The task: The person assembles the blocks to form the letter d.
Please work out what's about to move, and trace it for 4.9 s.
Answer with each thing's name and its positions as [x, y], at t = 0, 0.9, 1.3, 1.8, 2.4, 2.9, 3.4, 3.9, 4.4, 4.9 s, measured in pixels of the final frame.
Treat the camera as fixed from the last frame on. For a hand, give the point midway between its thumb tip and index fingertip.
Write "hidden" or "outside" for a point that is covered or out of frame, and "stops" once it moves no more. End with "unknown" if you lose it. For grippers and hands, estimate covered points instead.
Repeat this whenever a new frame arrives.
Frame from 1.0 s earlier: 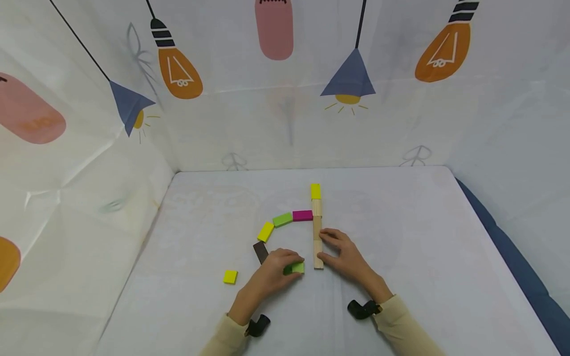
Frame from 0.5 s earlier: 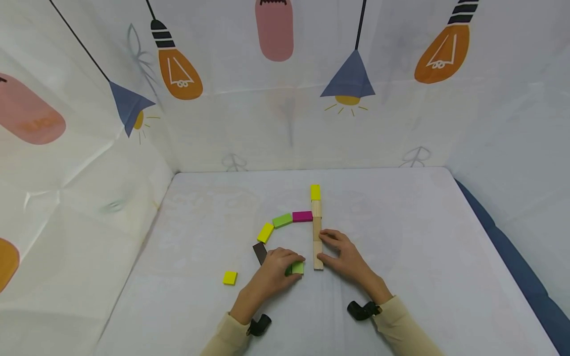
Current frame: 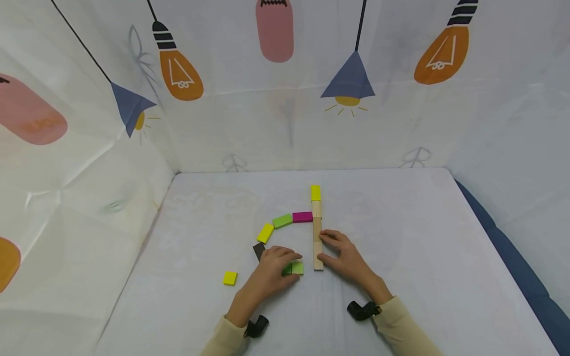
yellow square block: [231, 279] [231, 279] [231, 279] [229, 277] [231, 275] [256, 264] [285, 261] [300, 257] [307, 262] [308, 264]
left hand: [302, 272] [245, 269] [239, 278] [236, 281] [236, 280] [262, 270] [290, 267] [306, 262] [314, 267] [315, 269]

